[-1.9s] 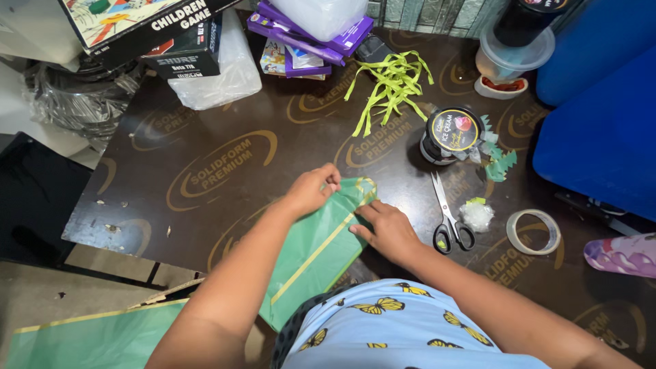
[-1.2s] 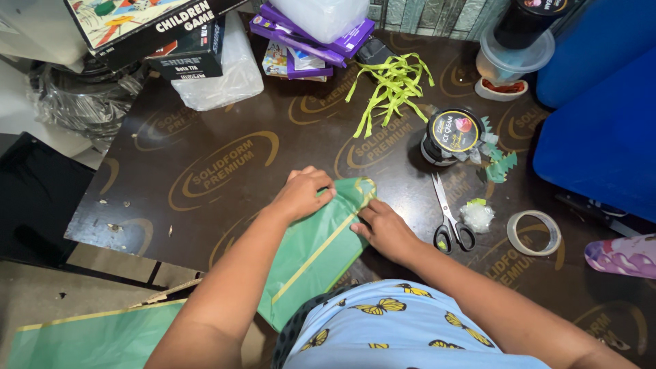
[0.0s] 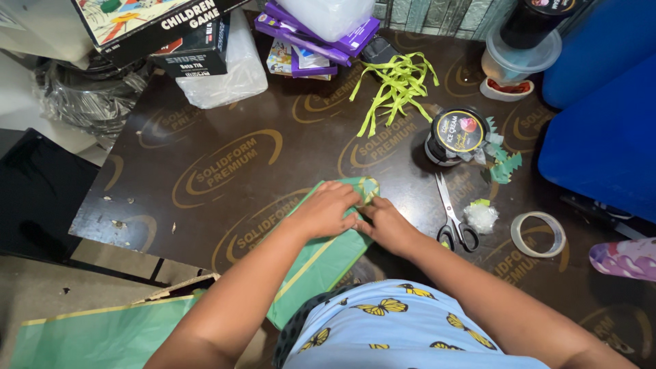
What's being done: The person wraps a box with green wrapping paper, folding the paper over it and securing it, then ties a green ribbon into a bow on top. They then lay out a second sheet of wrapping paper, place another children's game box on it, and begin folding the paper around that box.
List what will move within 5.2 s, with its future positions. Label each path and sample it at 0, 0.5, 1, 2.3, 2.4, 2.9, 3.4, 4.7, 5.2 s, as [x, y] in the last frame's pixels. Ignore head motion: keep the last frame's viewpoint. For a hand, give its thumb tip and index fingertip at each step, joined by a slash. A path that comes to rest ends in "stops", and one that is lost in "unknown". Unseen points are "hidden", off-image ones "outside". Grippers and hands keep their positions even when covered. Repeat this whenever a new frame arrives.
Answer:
left hand: [355, 219]/[357, 205] [358, 218]/[357, 214] [358, 219]/[357, 213] [331, 186]/[331, 186] [332, 185]/[332, 186] [353, 223]/[352, 207] [354, 223]/[351, 212] [373, 176]/[381, 173] [362, 164]/[373, 160]
right hand: [353, 227]/[356, 210] [378, 201]/[370, 197] [362, 222]/[367, 213] [345, 227]/[353, 204] [343, 227]/[351, 203] [350, 232]/[356, 209] [356, 237]/[368, 220] [356, 235]/[362, 207] [356, 233]/[361, 206]

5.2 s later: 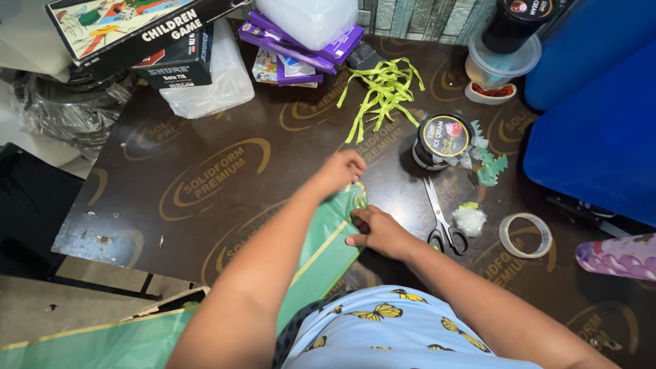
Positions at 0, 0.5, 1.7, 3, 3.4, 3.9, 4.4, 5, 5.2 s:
box wrapped in green paper: [308, 256] [300, 258] [297, 259] [297, 259] [297, 259] [297, 259] [296, 261] [290, 262] [287, 265]
left hand: [353, 172]/[363, 168] [330, 197]/[329, 197] [350, 224]/[340, 218] [347, 223]/[345, 220] [347, 222]/[342, 218] [348, 222]/[341, 213] [336, 223]/[338, 179] [311, 229]/[318, 225] [303, 230]/[308, 221]
right hand: [348, 242]/[352, 214] [347, 244]/[344, 211] [360, 218]/[371, 206] [357, 224]/[365, 215] [355, 221]/[363, 219] [353, 238]/[354, 226] [353, 237]/[357, 230] [346, 246]/[332, 225] [358, 268]/[332, 229]

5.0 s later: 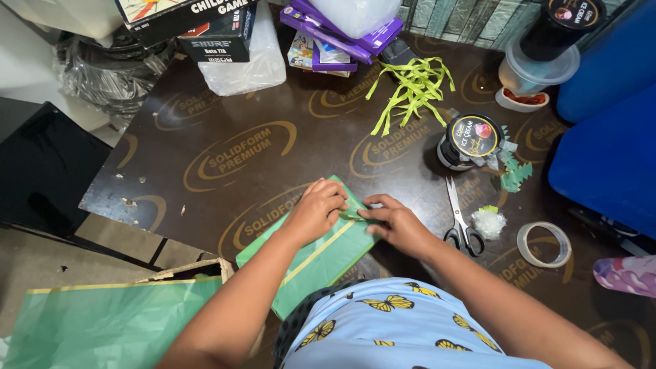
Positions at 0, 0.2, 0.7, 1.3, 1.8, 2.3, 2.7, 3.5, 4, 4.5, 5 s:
box wrapped in green paper: [311, 243] [308, 245] [314, 239] [346, 195] [348, 194] [348, 194] [346, 191] [351, 194] [353, 195] [353, 194] [351, 200]
left hand: [335, 213]/[342, 209] [327, 213]/[332, 204] [323, 196]/[320, 184] [386, 181]/[389, 161] [390, 193]/[389, 180] [392, 188]/[388, 184] [391, 183]/[398, 168] [390, 185]/[394, 164] [391, 185]/[394, 164] [391, 184]/[395, 163] [388, 189]/[394, 167]
right hand: [367, 233]/[356, 211] [377, 256]/[355, 215] [381, 247]/[366, 211] [403, 225]/[405, 191] [402, 225]/[402, 188] [401, 224]/[399, 193] [403, 222]/[401, 192] [465, 109]/[466, 105] [466, 107]/[465, 107] [468, 107]/[467, 107] [463, 101]/[461, 100]

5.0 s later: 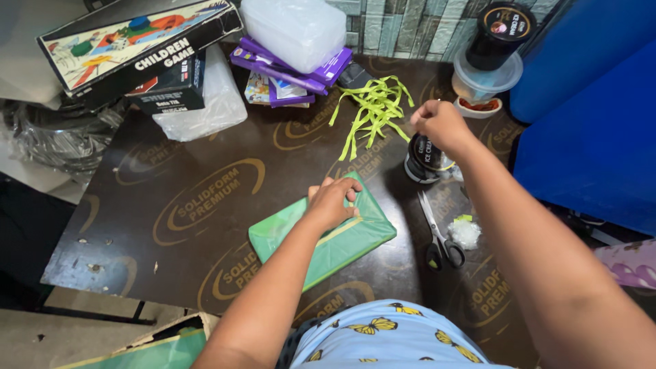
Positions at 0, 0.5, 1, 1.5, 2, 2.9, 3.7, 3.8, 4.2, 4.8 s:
box wrapped in green paper: [322, 232] [320, 230] [319, 231] [319, 230] [319, 231] [326, 235] [314, 222] [312, 208] [324, 215] [341, 233]
small piece of clear tape: [409, 123] [361, 211] [358, 213] [357, 217] [358, 220] hidden hidden hidden hidden hidden
left hand: [356, 216]/[359, 194] [356, 216]/[359, 193] [356, 216]/[359, 193] [355, 215]/[359, 194] [358, 217]/[357, 196] [291, 203]/[286, 191] [254, 244]/[247, 240] [250, 236]/[244, 227] [243, 229]/[252, 227] [306, 237]/[302, 213]
right hand: [415, 123]/[413, 123] [364, 209]/[366, 212] [361, 213]/[369, 214] [361, 220]/[379, 213] [361, 224]/[380, 220] [377, 202]/[380, 201] [379, 201]/[377, 197] [389, 189]/[380, 192] [408, 200]/[398, 207] [396, 230]/[402, 221]

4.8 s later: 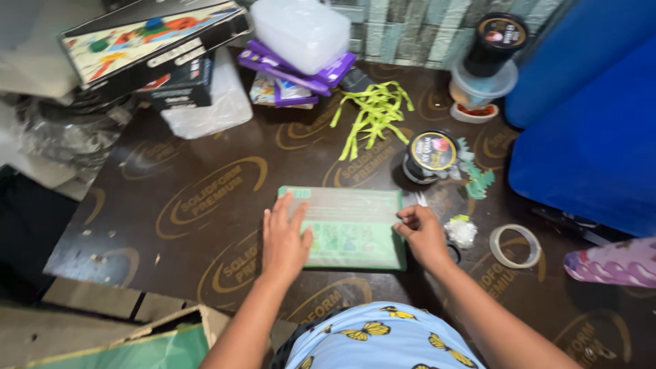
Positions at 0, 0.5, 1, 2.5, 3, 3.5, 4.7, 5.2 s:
lime green ribbon strip: hidden hidden hidden hidden hidden [353, 138] [369, 167] [354, 242]
left hand: [307, 231]/[304, 208] [375, 182]/[374, 166] [407, 153]/[424, 141] [320, 248]/[331, 228] [324, 242]/[328, 221] [344, 167]/[348, 156] [361, 165]/[366, 161] [331, 254]/[327, 254]
right hand: [396, 226]/[401, 218] [443, 169]/[447, 168] [439, 137]/[446, 133] [343, 237]/[343, 223] [355, 231]/[350, 223] [371, 176]/[372, 163] [375, 174]/[376, 155] [370, 241]/[367, 234]

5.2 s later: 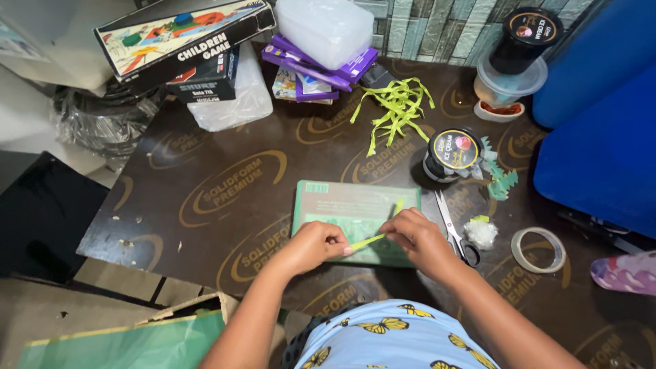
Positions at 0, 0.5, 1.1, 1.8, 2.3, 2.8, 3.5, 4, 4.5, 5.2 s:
lime green ribbon strip: [373, 239] [373, 250] [376, 247] [374, 248] [376, 249] [373, 256] [376, 249] [377, 254] [359, 250] [381, 253]
left hand: [349, 250]/[344, 249] [343, 231]/[349, 230] [367, 245]/[367, 239] [361, 241]/[360, 236] [364, 244]/[356, 237] [370, 250]/[373, 245] [370, 240]/[372, 238] [371, 243]/[368, 240] [366, 242]/[363, 239] [373, 249]/[367, 246]
right hand: [389, 239]/[386, 232] [387, 252]/[382, 244] [391, 237]/[387, 234] [394, 245]/[387, 235] [390, 239]/[384, 236] [378, 248]/[375, 245] [384, 236]/[377, 237] [380, 241]/[380, 239] [374, 250]/[374, 247] [378, 247]/[384, 240]

